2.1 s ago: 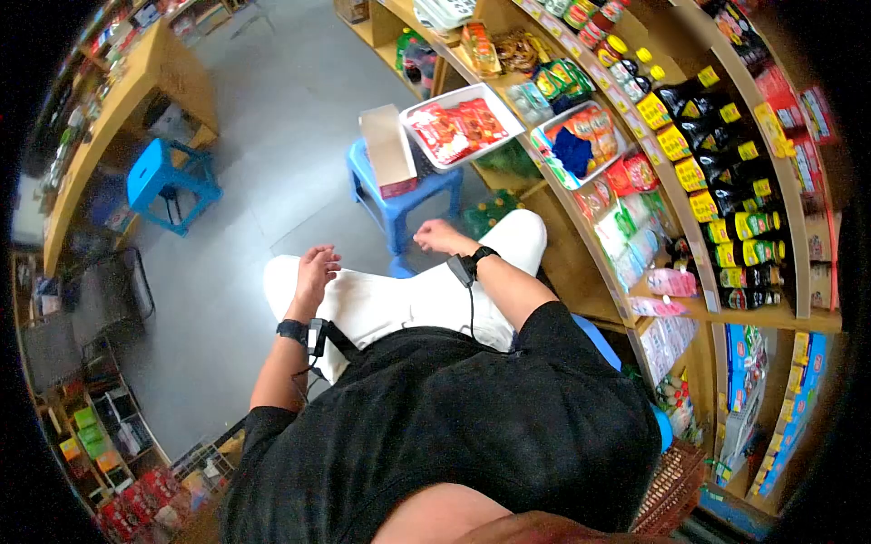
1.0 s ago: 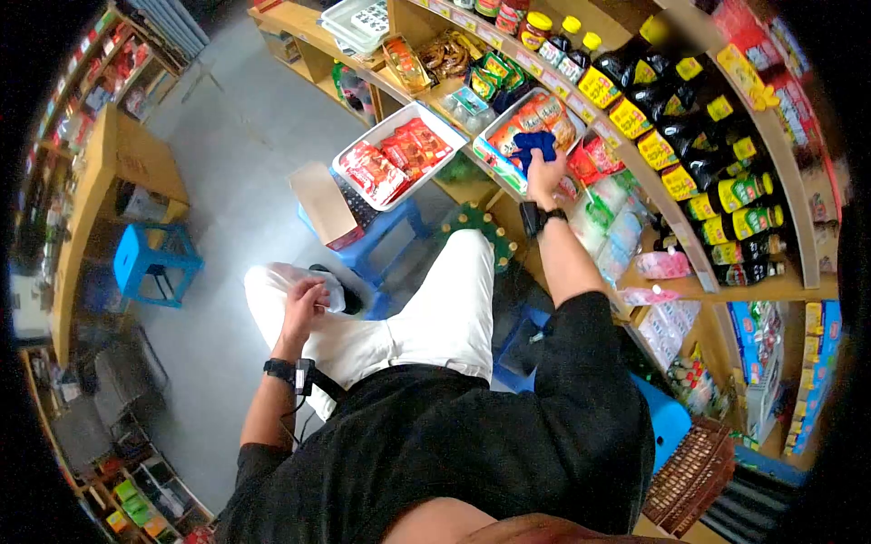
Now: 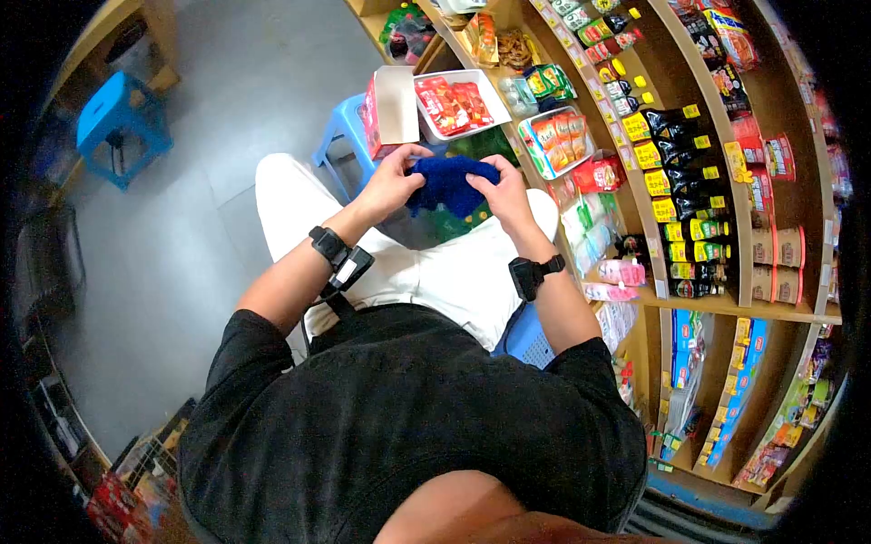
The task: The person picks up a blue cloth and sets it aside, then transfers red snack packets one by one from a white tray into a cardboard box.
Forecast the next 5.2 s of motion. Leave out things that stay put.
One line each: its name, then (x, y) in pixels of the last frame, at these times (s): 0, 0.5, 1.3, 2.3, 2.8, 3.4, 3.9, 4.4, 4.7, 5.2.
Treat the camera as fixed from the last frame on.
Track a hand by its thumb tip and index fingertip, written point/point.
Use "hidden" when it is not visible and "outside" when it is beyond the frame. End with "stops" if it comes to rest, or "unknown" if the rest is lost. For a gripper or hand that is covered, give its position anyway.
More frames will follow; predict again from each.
blue cloth: (452, 184) (468, 171) (473, 110) (536, 130) (553, 137) stops
open red cardboard box: (391, 112) (391, 112) (391, 112) (390, 111) (382, 122) (390, 136) (383, 136) (390, 142) stops
red snack packet: hidden hidden hidden hidden hidden (472, 88) (476, 65) (452, 80) (430, 91) (412, 95)
left hand: (423, 179)/(435, 157) (427, 178)/(436, 167) (464, 88)/(476, 105) (389, 130)/(368, 141) (377, 144)/(368, 147) (379, 158)/(371, 161) (376, 164)/(367, 165) (379, 158)/(366, 169) (378, 155)/(371, 169) (383, 160)/(374, 171)
right hand: (468, 174)/(473, 162) (503, 157)/(507, 144) (464, 121)/(474, 102) (529, 117)/(535, 114) (450, 98)/(469, 90) (448, 103)/(459, 88) (476, 72)/(478, 71) (456, 81)/(451, 67) (431, 96)/(426, 96) (415, 102)/(423, 94)

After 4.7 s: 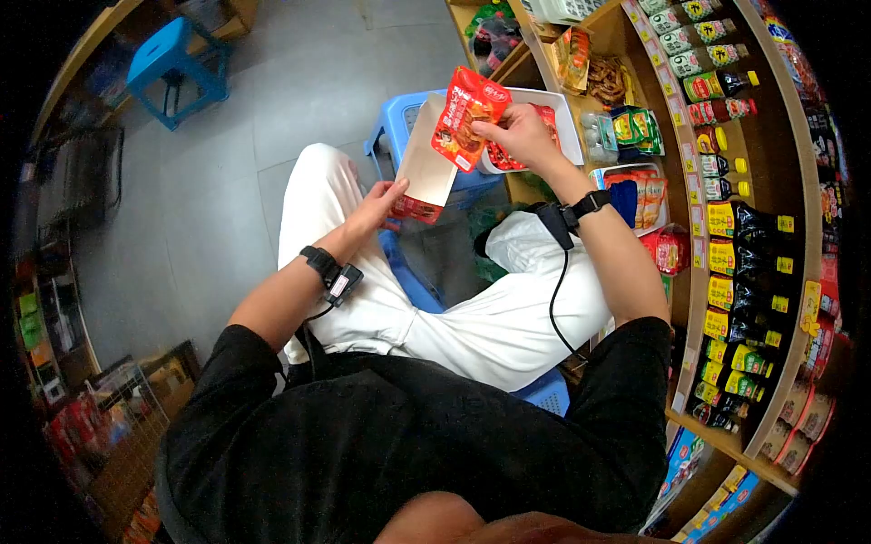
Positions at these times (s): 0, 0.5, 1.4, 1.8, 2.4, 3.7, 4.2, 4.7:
red snack packet: (470, 118) (454, 114) (450, 126) stops
red snack packet: hidden hidden hidden hidden hidden (503, 119) (537, 104) (527, 91)
left hand: (404, 176)/(401, 185) (410, 181)/(404, 188) (416, 189)/(403, 188) (412, 182)/(401, 185) (413, 182)/(402, 186) (411, 180)/(398, 178) (408, 178)/(398, 177) (405, 173)/(400, 176)
right hand: (478, 121)/(474, 119) (463, 121)/(477, 113) (469, 111)/(477, 110) (473, 99)/(483, 91) (473, 115)/(476, 108) (506, 131)/(528, 109) (538, 96)/(532, 100) (551, 82)/(539, 85)

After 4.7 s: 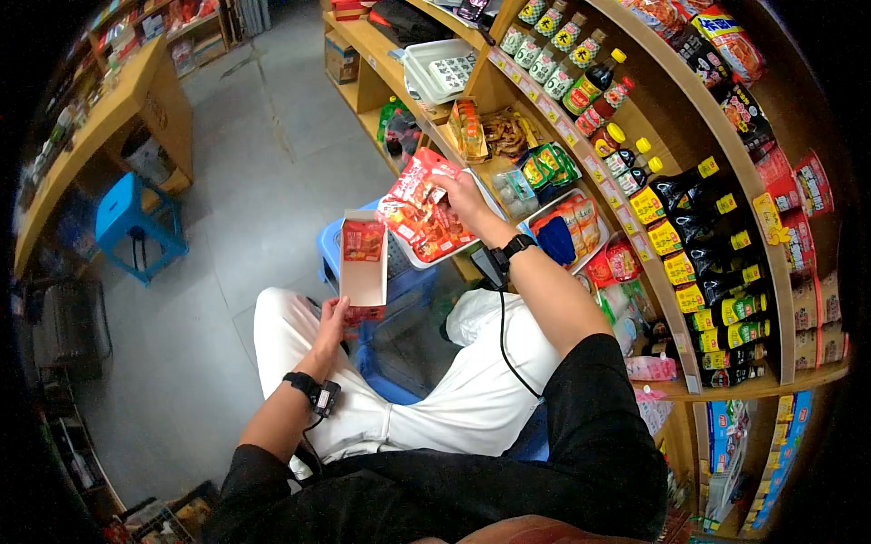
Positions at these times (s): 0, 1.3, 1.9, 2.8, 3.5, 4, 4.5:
red snack packet: (419, 188) (370, 230) (369, 241) stops
right hand: (436, 171)/(428, 177) (383, 222)/(391, 217) (384, 227)/(390, 223) (398, 199)/(409, 207) (431, 211)/(441, 197) (430, 233)/(436, 209) (434, 214)/(433, 210)

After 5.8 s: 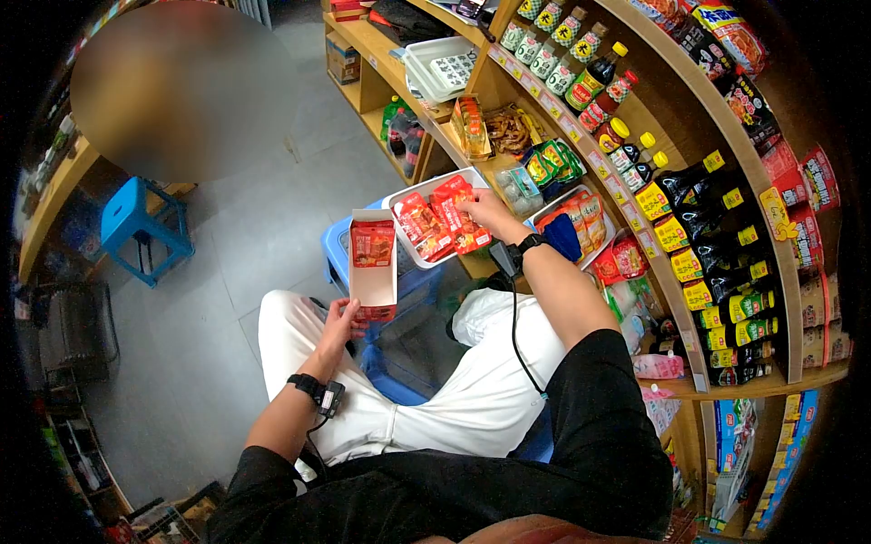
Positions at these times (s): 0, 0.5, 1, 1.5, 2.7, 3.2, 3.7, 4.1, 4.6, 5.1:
red snack packet: (460, 218) (455, 203) (397, 215) (371, 230) (371, 245) stops
right hand: (457, 203)/(456, 198) (467, 182)/(465, 184) (413, 191)/(410, 185) (390, 212)/(389, 204) (391, 229)/(397, 224) (387, 222)/(402, 220) (424, 197)/(435, 197) (435, 203)/(449, 196) (424, 218)/(437, 204) (426, 220)/(433, 205)

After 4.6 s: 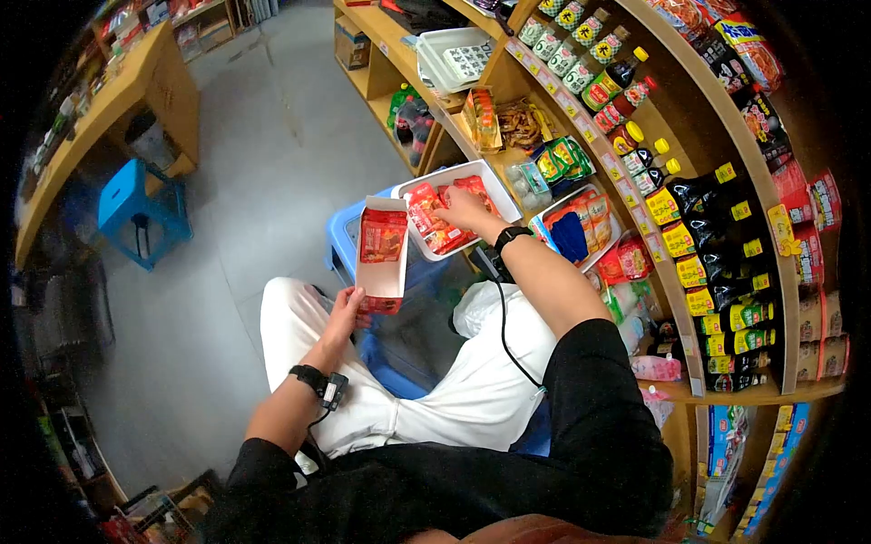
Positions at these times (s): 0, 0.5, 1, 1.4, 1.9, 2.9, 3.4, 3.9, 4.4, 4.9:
red snack packet: (427, 208) (427, 209) (424, 209) (434, 206) (452, 175) (444, 202) (395, 206) (389, 220) (382, 231) (381, 236)
right hand: (434, 209)/(448, 195) (436, 211)/(444, 197) (433, 211)/(441, 202) (447, 189)/(449, 196) (466, 181)/(460, 169) (459, 173)/(454, 172) (427, 187)/(427, 189) (410, 200)/(406, 199) (402, 218)/(405, 215) (406, 220)/(407, 217)

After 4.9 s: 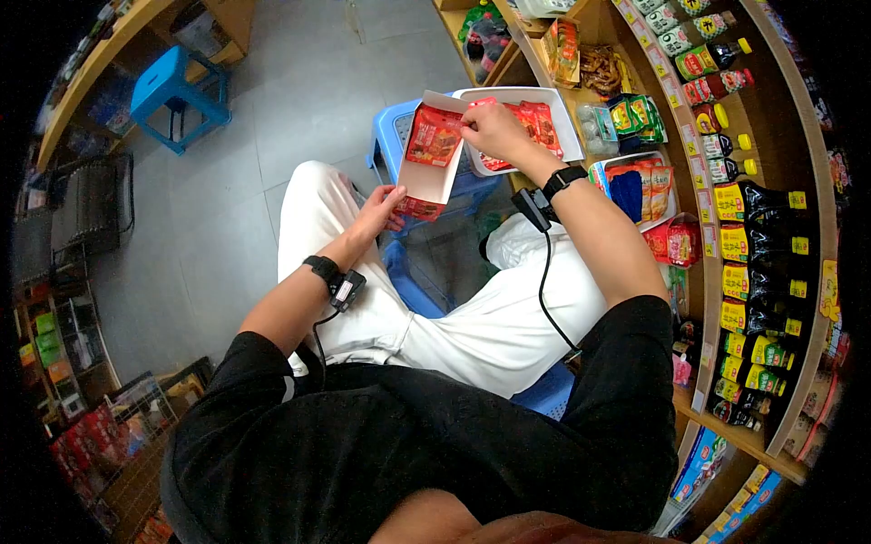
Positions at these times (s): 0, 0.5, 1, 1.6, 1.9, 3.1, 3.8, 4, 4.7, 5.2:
red snack packet: hidden hidden hidden (487, 125) (488, 127) (487, 126) (488, 126) (488, 126) (491, 123) (536, 76)
right hand: (465, 124)/(466, 122) (462, 127)/(467, 123) (485, 108)/(494, 113) (505, 120)/(517, 108) (500, 126)/(513, 115) (502, 135)/(505, 119) (515, 131)/(512, 128) (511, 132)/(511, 130) (513, 122)/(512, 118) (542, 101)/(544, 77)

